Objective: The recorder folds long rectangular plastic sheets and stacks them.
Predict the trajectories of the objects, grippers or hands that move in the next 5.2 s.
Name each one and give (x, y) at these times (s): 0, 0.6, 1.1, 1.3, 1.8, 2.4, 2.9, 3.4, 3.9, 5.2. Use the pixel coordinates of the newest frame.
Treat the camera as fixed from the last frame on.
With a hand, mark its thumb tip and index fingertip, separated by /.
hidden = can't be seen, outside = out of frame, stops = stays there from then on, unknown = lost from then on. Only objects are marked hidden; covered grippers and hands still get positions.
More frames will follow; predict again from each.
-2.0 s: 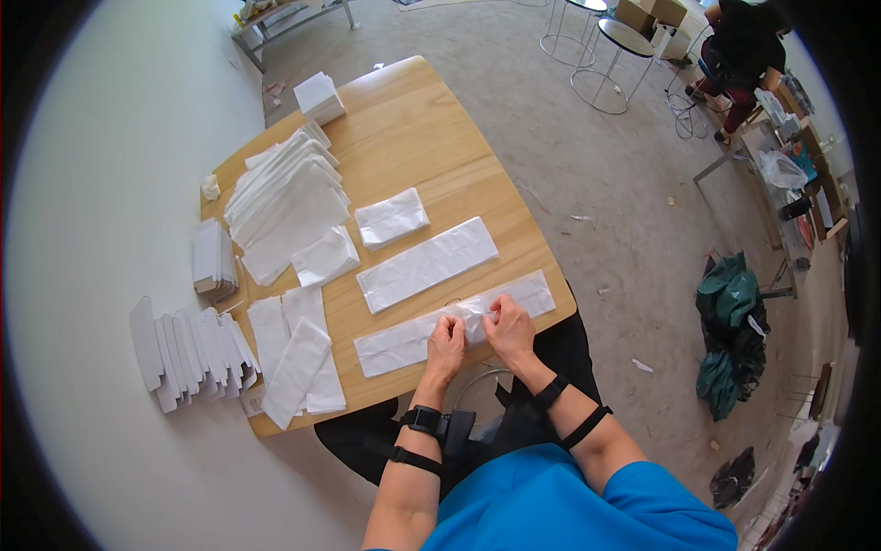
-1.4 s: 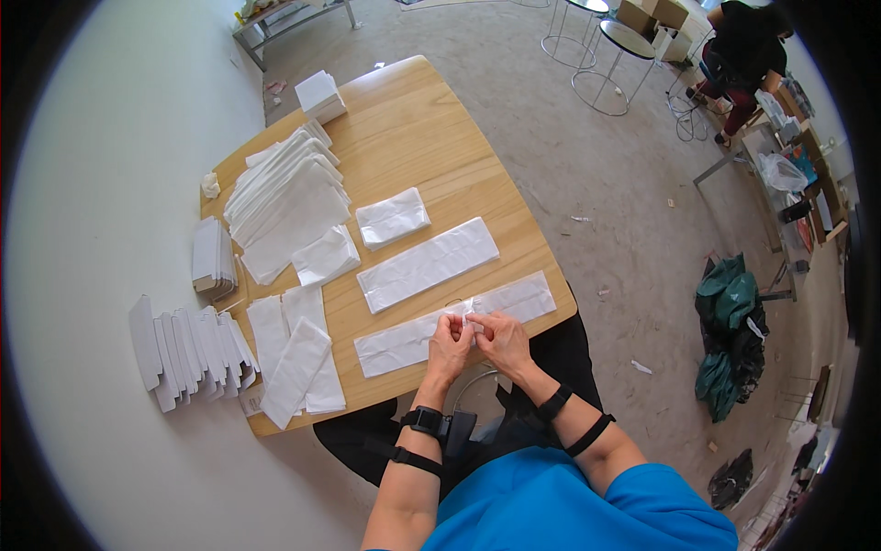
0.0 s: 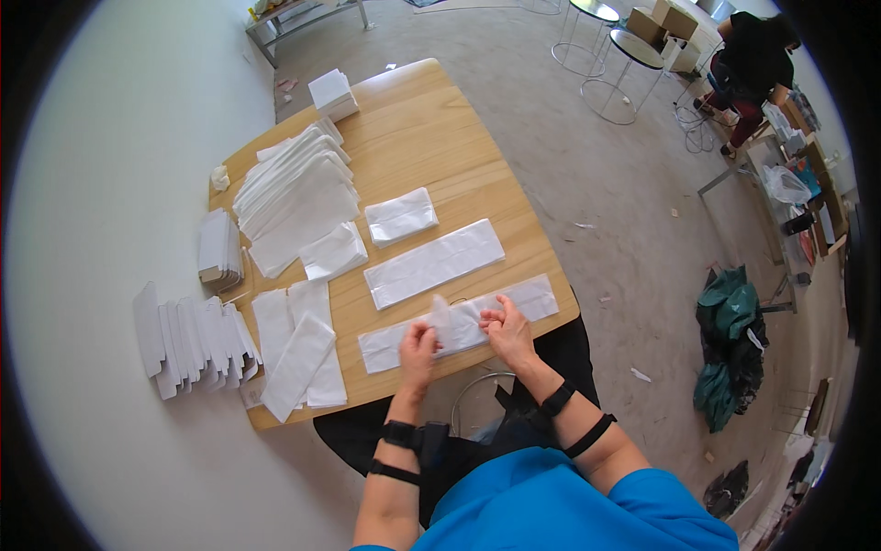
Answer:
long white plastic sheet: (458, 324) (447, 329) (445, 334) (446, 333) (418, 339) (417, 338) (418, 338) (419, 336) (418, 336) (429, 332)
left hand: (431, 329)/(433, 329) (441, 339)/(439, 333) (489, 332)/(478, 310) (493, 333)/(479, 307) (454, 322)/(433, 308) (433, 325)/(408, 305) (431, 327)/(409, 305) (419, 324)/(410, 309) (438, 324)/(437, 320) (455, 362)/(451, 357)
right hand: (498, 323)/(497, 296) (523, 298)/(530, 286) (547, 298)/(556, 298) (549, 298)/(555, 295) (465, 332)/(471, 308) (492, 309)/(499, 312) (491, 309)/(497, 311) (491, 306)/(498, 310) (486, 302)/(489, 310) (449, 328)/(449, 326)

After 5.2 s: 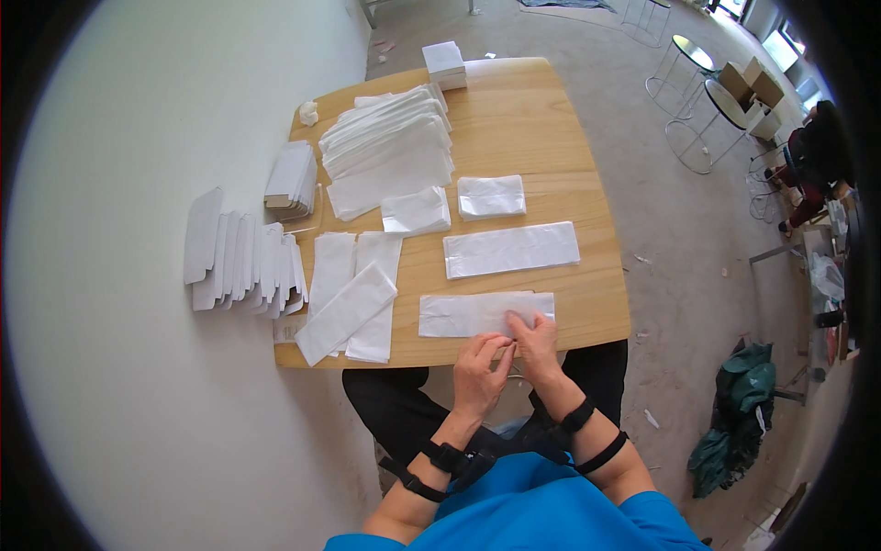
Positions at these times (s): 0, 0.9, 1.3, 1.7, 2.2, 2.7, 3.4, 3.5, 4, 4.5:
long white plastic sheet: (487, 314) (534, 316) (536, 315) (534, 316) (533, 315) (534, 313) (531, 314) (530, 314) (514, 315) (541, 312)
left hand: (510, 348)/(507, 342) (487, 352)/(478, 308) (486, 354)/(485, 313) (487, 357)/(493, 319) (488, 356)/(490, 319) (486, 354)/(489, 318) (461, 329)/(457, 326) (451, 326)/(447, 325) (435, 318)/(431, 317) (476, 319)/(469, 312)
right hand: (509, 315)/(508, 313) (592, 310)/(591, 308) (595, 308)/(596, 305) (595, 309)/(596, 306) (596, 310)/(598, 307) (506, 315)/(503, 308) (506, 314)/(503, 310) (506, 314)/(504, 310) (502, 320)/(496, 311) (503, 307)/(502, 309)

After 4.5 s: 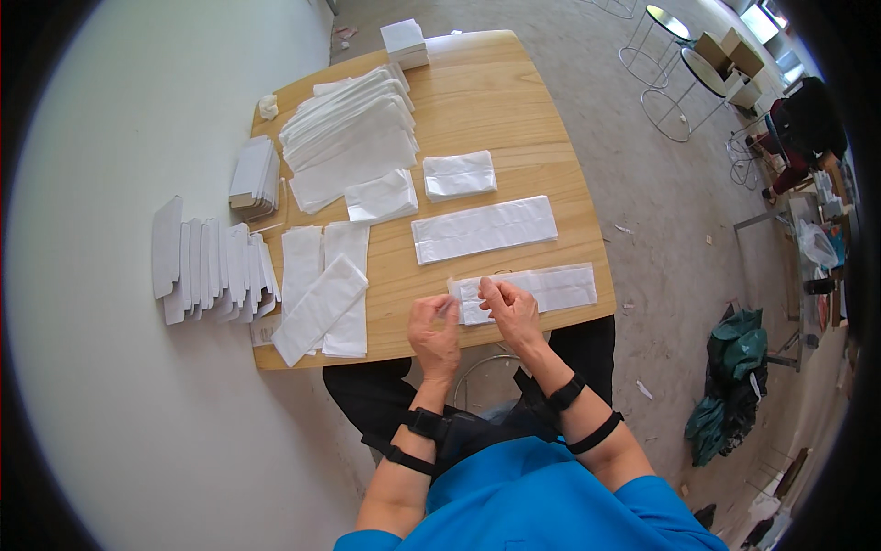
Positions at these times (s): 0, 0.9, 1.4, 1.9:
left hand: (455, 304)/(447, 297) (471, 314)/(471, 301) (479, 324)/(472, 283) (477, 318)/(467, 269)
right hand: (482, 289)/(482, 291) (519, 286)/(526, 291) (532, 309)/(538, 265) (523, 317)/(521, 268)

